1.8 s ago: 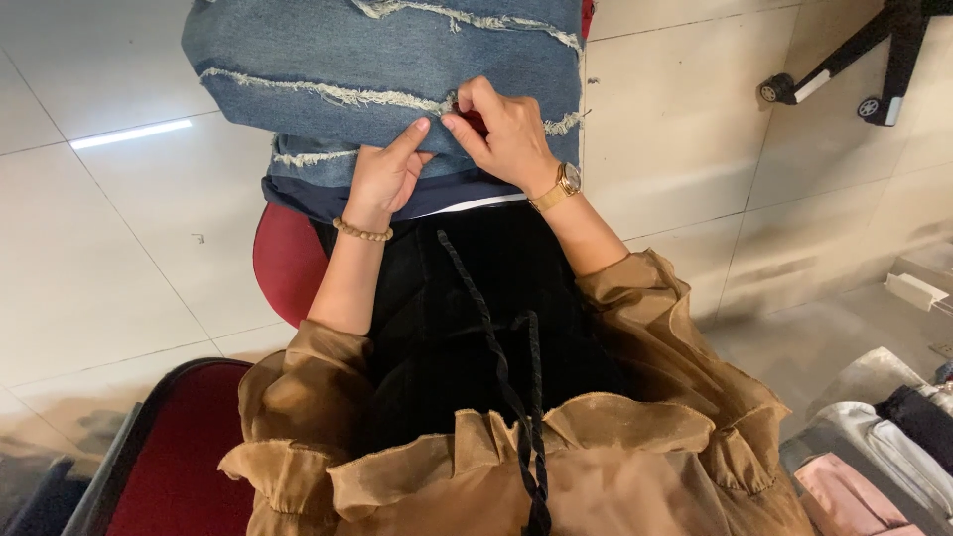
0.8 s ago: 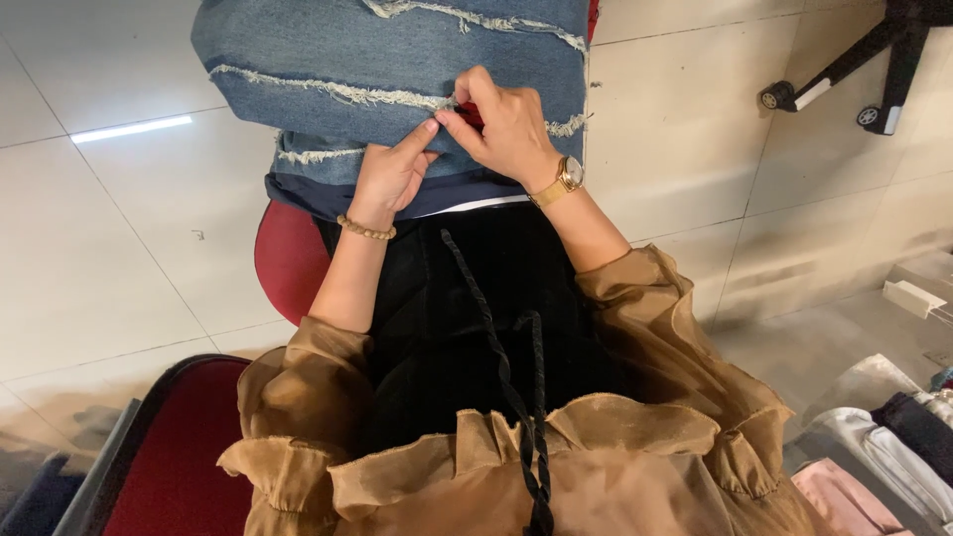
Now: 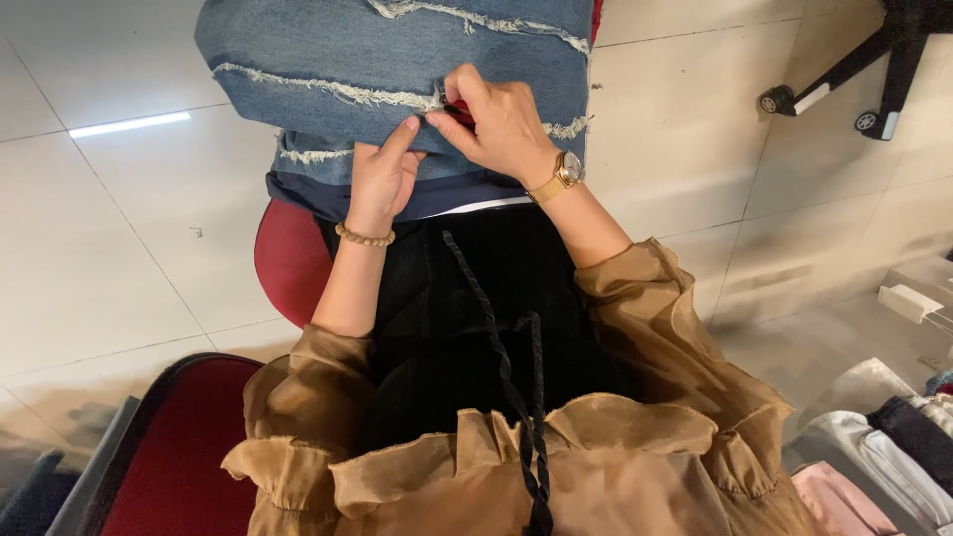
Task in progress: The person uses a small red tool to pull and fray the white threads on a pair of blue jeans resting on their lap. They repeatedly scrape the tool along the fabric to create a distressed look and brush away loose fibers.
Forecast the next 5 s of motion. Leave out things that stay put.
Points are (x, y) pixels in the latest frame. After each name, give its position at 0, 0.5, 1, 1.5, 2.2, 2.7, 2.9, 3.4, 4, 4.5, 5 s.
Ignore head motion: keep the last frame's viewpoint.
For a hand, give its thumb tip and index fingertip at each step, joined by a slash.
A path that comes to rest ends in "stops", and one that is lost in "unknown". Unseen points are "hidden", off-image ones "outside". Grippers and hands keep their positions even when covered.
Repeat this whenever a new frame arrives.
small red thread snips: (457, 110) (456, 105) (445, 106) (438, 104) (437, 106) (427, 101) (427, 102) (421, 105) (408, 104) stops
left hand: (415, 122)/(404, 150) (415, 123)/(395, 160) (397, 118)/(383, 162) (399, 119)/(391, 150) (403, 118)/(407, 126) (403, 118)/(410, 122) (404, 120)/(406, 119) (362, 117)/(339, 156) (365, 116)/(354, 163) stops
right hand: (430, 113)/(456, 100) (430, 107)/(456, 99) (419, 112)/(446, 97) (412, 108)/(438, 93) (415, 111)/(440, 94) (400, 106)/(430, 92) (400, 103)/(430, 95) (396, 113)/(423, 94) (383, 112)/(411, 92) (387, 107)/(414, 94) (381, 104)/(408, 89)

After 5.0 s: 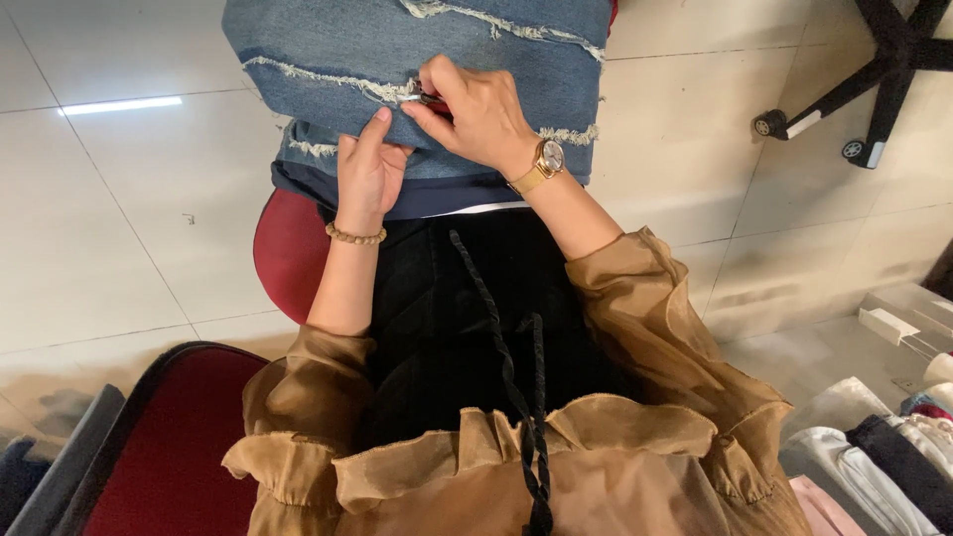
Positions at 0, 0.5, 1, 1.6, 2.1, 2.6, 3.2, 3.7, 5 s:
small red thread snips: (430, 101) (433, 101) (423, 106) (418, 102) (414, 102) (419, 103) (406, 104) stops
left hand: (386, 112)/(378, 158) (387, 113)/(370, 157) (371, 115)/(384, 116) (374, 112)/(392, 111) (375, 113)/(399, 103) (375, 115)/(396, 109) (378, 118)/(404, 102) stops
right hand: (405, 102)/(434, 89) (410, 104)/(437, 93) (397, 111)/(423, 93) (394, 103)/(420, 97) (390, 102)/(416, 98) (396, 106)/(422, 97) (379, 107)/(408, 93) stops

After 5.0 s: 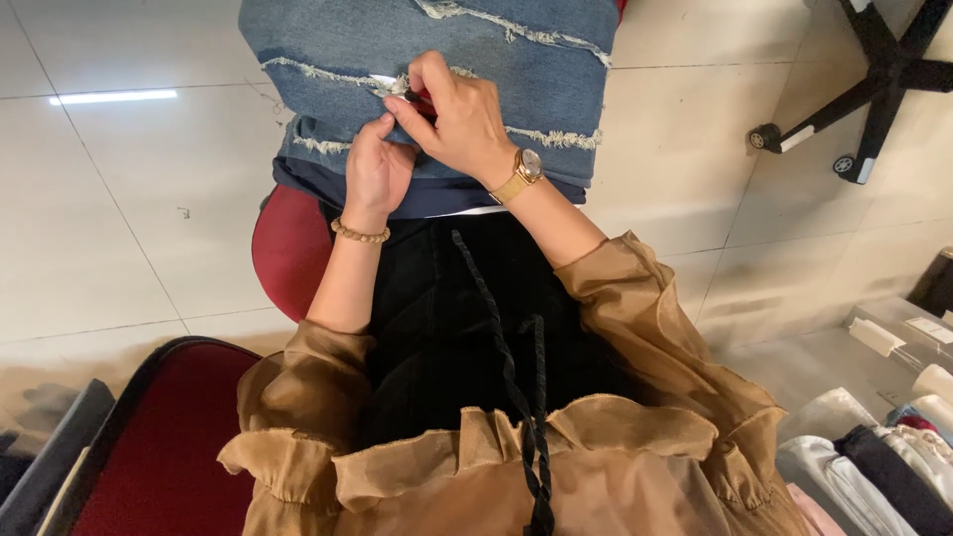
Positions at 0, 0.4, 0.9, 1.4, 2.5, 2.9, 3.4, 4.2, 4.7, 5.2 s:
small red thread snips: (414, 98) (417, 98) (419, 97) (474, 90) (438, 113) (480, 129) (592, 122) (671, 186) (697, 177) (687, 168)
frayed blue jeans: (426, 82) (426, 83) (426, 83) (428, 82) (450, 77) stops
left hand: (391, 115)/(418, 100) (392, 116)/(420, 97) (392, 115)/(420, 97) (392, 117)/(417, 107) (438, 125)/(445, 107) (437, 126)/(442, 124) (469, 176)/(466, 168) (563, 173)/(565, 110) (595, 215)/(608, 151) (634, 264)/(664, 213)
right hand: (392, 101)/(419, 90) (394, 95)/(421, 92) (393, 94)/(418, 93) (456, 84)/(474, 89) (461, 85)/(419, 58) (499, 109)/(474, 90) (586, 112)/(578, 103) (666, 180)/(661, 179) (690, 168)/(676, 172) (681, 160)/(668, 162)

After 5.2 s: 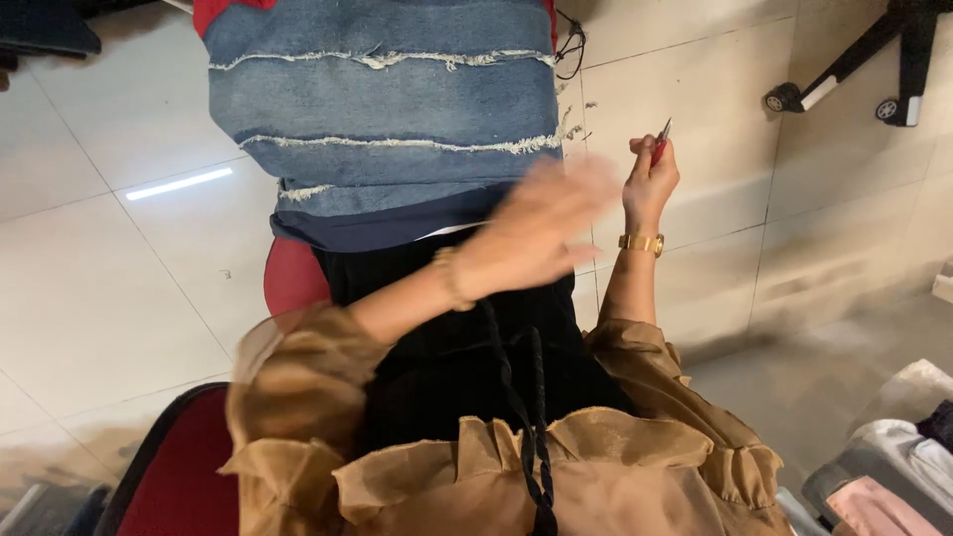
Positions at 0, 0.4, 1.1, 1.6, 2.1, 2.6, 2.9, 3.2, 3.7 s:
small red thread snips: (660, 146) (644, 137) (656, 145) (654, 139) (645, 128) (652, 138) (659, 126) (690, 156) (569, 76)
left hand: (591, 251)/(607, 195) (499, 208)/(463, 169) (569, 248)/(576, 196) (613, 275)/(625, 257) (552, 187)/(531, 125) (483, 126)/(424, 67) (624, 231)/(635, 229) (586, 160)/(564, 114) (504, 85)/(479, 16)
right hand: (651, 139)/(640, 144) (638, 133)/(626, 140) (647, 139)/(633, 145) (650, 130)/(636, 135) (637, 125)/(626, 126) (644, 134)/(633, 138) (650, 119)/(639, 121) (682, 149)/(664, 154) (555, 67)/(555, 41)

